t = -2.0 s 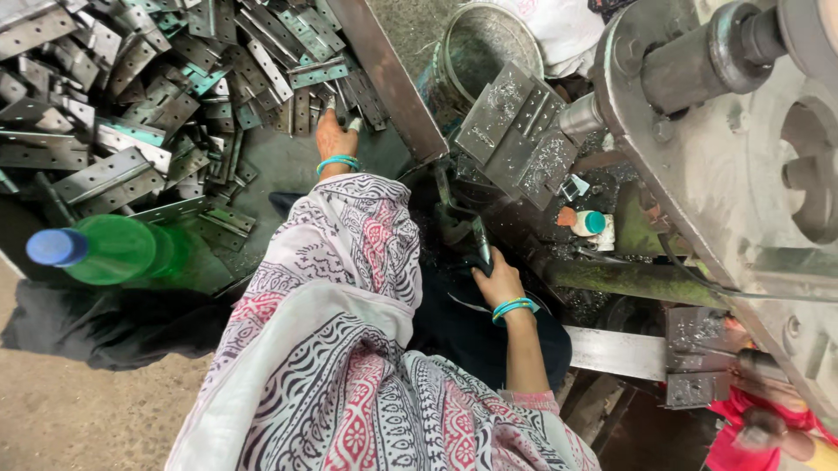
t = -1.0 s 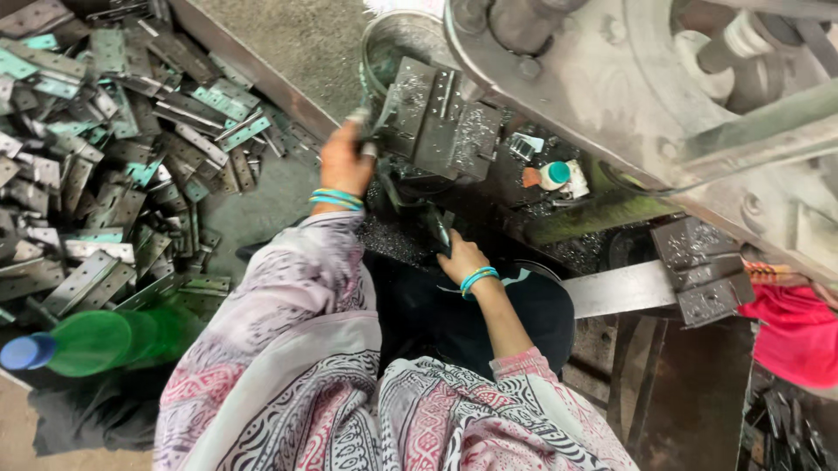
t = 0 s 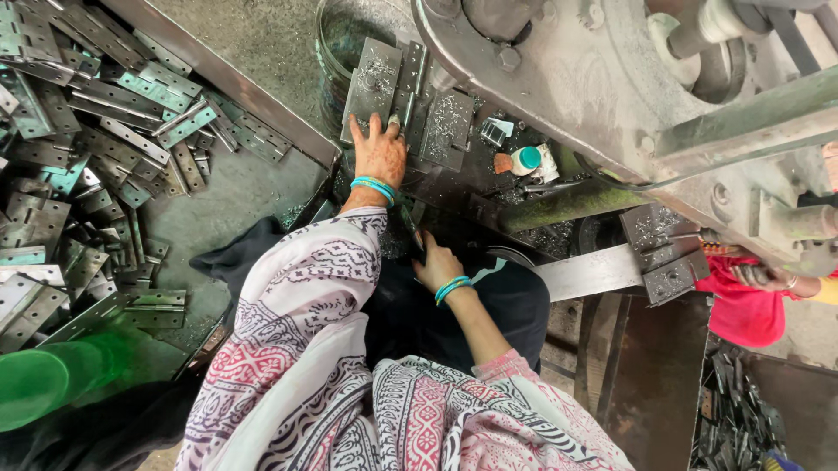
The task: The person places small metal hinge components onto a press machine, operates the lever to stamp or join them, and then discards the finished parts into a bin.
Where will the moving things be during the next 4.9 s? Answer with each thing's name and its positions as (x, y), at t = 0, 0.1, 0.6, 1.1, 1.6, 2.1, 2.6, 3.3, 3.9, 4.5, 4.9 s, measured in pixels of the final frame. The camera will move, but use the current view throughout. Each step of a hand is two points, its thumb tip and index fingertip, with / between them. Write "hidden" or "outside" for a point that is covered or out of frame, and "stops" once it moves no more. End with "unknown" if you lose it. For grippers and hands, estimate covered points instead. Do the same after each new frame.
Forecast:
metal press lever: (412, 232) (410, 245) (409, 239) (413, 224) (410, 237) (406, 237) (405, 244) (424, 223) (420, 223) (414, 199) (408, 240)
steel hinge: (406, 115) (409, 114) (408, 100) (406, 99) (408, 96) (409, 91) (411, 79) (408, 145) (441, 152) (406, 116) (408, 114)
left hand: (400, 147)/(398, 142) (405, 147)/(398, 140) (406, 134)/(400, 128) (397, 137)/(397, 126) (397, 131)/(395, 124) (403, 134)/(396, 121) (403, 130)/(400, 120) (400, 175)/(399, 163) (411, 153)/(411, 136) (403, 158)/(400, 139) (400, 148)/(397, 142)
right hand: (415, 264)/(427, 232) (407, 271)/(420, 241) (408, 267)/(420, 237) (413, 257)/(425, 228) (410, 266)/(423, 235) (408, 266)/(421, 235) (404, 275)/(419, 247) (422, 251)/(435, 220) (450, 164)/(463, 151) (417, 207)/(424, 173) (404, 270)/(420, 239)

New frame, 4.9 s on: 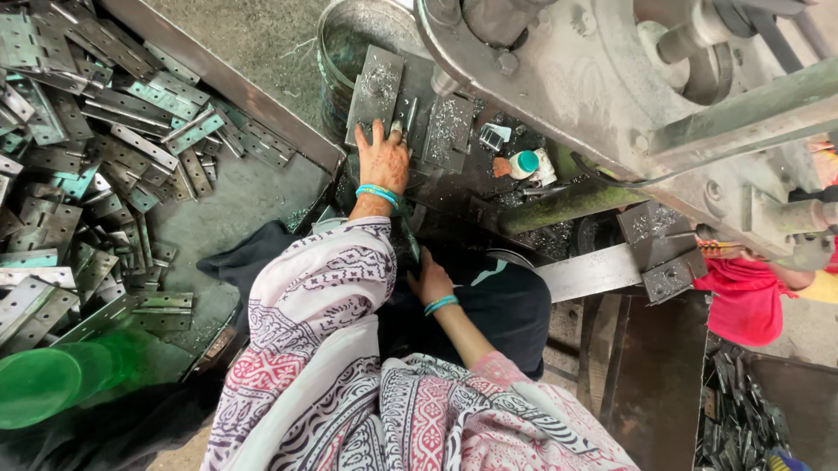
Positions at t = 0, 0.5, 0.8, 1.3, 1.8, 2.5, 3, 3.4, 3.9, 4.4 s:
metal press lever: (411, 243) (411, 244) (416, 240) (414, 243) (416, 241) (419, 225) (421, 228) (417, 228) (418, 227) (410, 239)
steel hinge: (410, 119) (407, 109) (409, 107) (410, 95) (418, 76) (419, 82) (419, 82) (419, 82) (416, 77) hidden
steel hinge: (268, 143) (268, 143) (268, 143) (268, 143) (268, 143) (265, 137) (281, 171) (376, 128) (410, 125) (406, 109)
left hand: (402, 153)/(399, 147) (400, 140)/(397, 130) (395, 133)/(395, 122) (408, 142)/(401, 131) (409, 124)/(400, 108) (283, 150)/(248, 156) (279, 173)/(247, 166) (380, 151)/(362, 113) (401, 159)/(394, 147) (401, 148)/(396, 140)
right hand: (408, 273)/(423, 242) (408, 272)/(420, 246) (414, 263)/(426, 236) (413, 269)/(426, 240) (413, 269)/(426, 241) (419, 255)/(431, 224) (419, 254)/(432, 225) (416, 257)/(430, 228) (416, 257)/(428, 227) (409, 272)/(423, 241)

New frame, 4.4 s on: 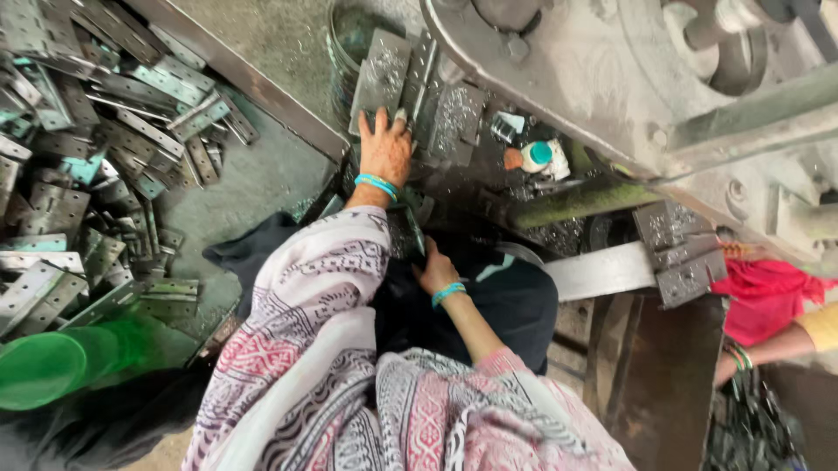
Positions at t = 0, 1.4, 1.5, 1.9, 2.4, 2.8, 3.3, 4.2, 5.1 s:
metal press lever: (416, 235) (418, 229) (418, 230) (416, 235) (421, 226) (425, 217) (433, 211) (420, 212) (414, 233)
steel hinge: (416, 105) (419, 83) (421, 85) (425, 73) (423, 84) (416, 125) (425, 140) (412, 114) (415, 93)
left hand: (410, 143)/(406, 134) (420, 126)/(408, 119) (414, 131)/(409, 121) (418, 123)/(414, 110) (418, 130)/(413, 119) (404, 170)/(404, 157) (403, 152)/(409, 135) (404, 149)/(405, 139) (408, 132)/(407, 122)
right hand: (415, 269)/(430, 238) (417, 260)/(431, 228) (417, 262)/(432, 229) (412, 269)/(427, 238) (420, 257)/(435, 228) (423, 250)/(436, 225) (431, 219)/(448, 183) (423, 239)/(431, 200) (413, 264)/(427, 233)

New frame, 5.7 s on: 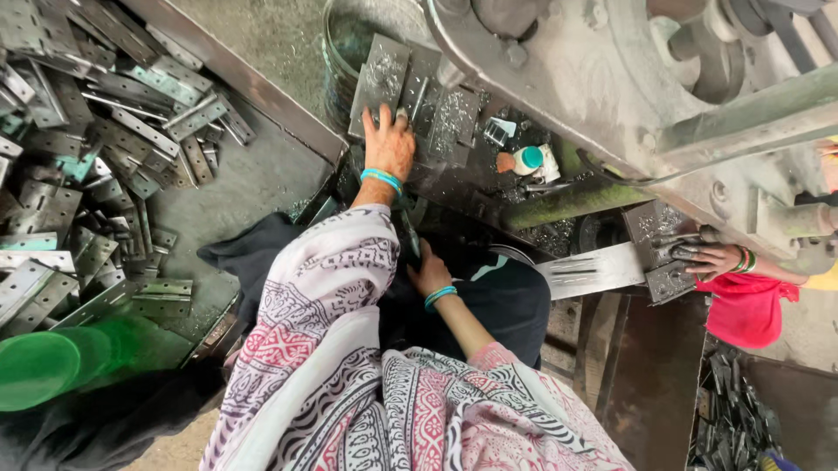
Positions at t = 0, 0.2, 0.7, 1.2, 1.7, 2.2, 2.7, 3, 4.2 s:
metal press lever: (410, 238) (415, 235) (417, 237) (420, 237) (415, 249) (428, 232) (420, 232) stops
steel hinge: (196, 116) (196, 116) (196, 116) (196, 116) (196, 116) (196, 116) (178, 121) (184, 116) (419, 144)
left hand: (411, 148)/(408, 141) (405, 138)/(402, 132) (421, 147)/(410, 136) (422, 147)/(414, 140) (417, 147)/(413, 136) (295, 160)/(288, 146) (209, 134)/(199, 117) (210, 128)/(206, 116) (416, 195)/(405, 165)
right hand: (410, 272)/(425, 244) (416, 268)/(429, 238) (416, 264)/(429, 235) (419, 270)/(433, 238) (411, 280)/(425, 250) (420, 257)/(430, 229) stops

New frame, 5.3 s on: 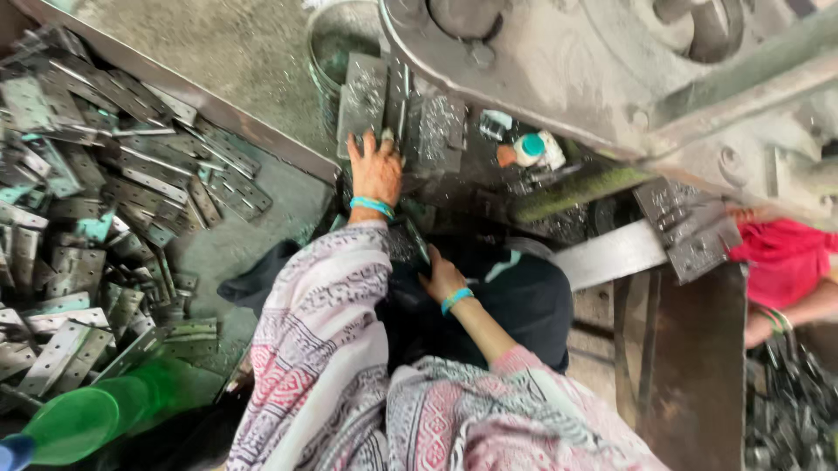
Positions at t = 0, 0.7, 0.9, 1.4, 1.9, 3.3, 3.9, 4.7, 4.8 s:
metal press lever: (419, 245) (425, 241) (424, 248) (419, 240) (415, 252) (425, 237) (428, 209) (421, 240) (417, 250)
steel hinge: (397, 120) (404, 114) (403, 112) (397, 103) (399, 101) (420, 153) (404, 138) (399, 120) (398, 118)
left hand: (399, 160)/(394, 151) (393, 148)/(395, 137) (397, 148)/(396, 137) (402, 147)/(393, 137) (394, 145)/(392, 131) (375, 167)/(376, 141) (400, 168)/(398, 158) (394, 153)/(392, 147) (393, 152)/(392, 145)
right hand: (420, 271)/(430, 239) (427, 274)/(438, 240) (424, 278)/(432, 247) (423, 268)/(430, 239) (417, 277)/(426, 245) (451, 163)/(463, 148) (426, 228)/(434, 196) (426, 270)/(435, 242) (419, 281)/(430, 251)

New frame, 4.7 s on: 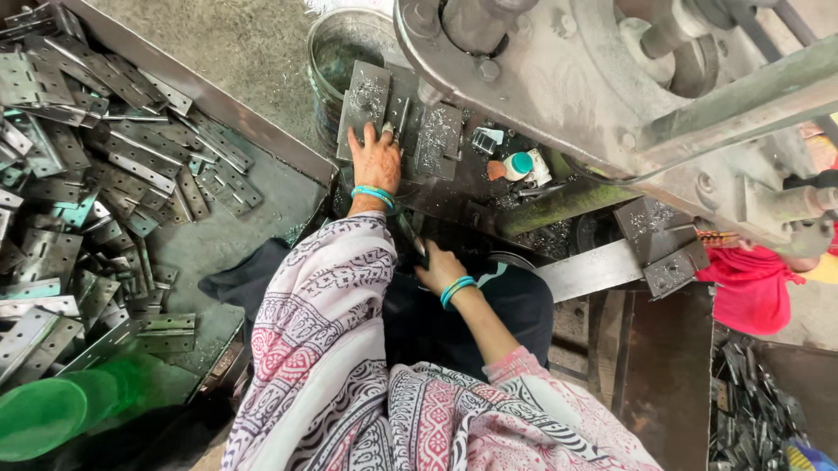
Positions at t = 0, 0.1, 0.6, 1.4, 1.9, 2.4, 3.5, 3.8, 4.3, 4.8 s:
steel hinge: (401, 119) (400, 117) (401, 111) (397, 97) (407, 95) (407, 95) (407, 95) (403, 87) (400, 83) (401, 80)
steel hinge: (232, 187) (232, 187) (232, 187) (232, 187) (232, 187) (218, 185) (402, 142) (400, 136) (396, 131) (398, 126)
left hand: (393, 152)/(392, 146) (392, 151)/(391, 144) (392, 148)/(391, 139) (392, 140)/(383, 126) (247, 205)/(212, 198) (245, 196)/(209, 191) (408, 174)/(394, 165) (407, 171)/(392, 163) (402, 168)/(391, 161) (391, 153)/(391, 150)

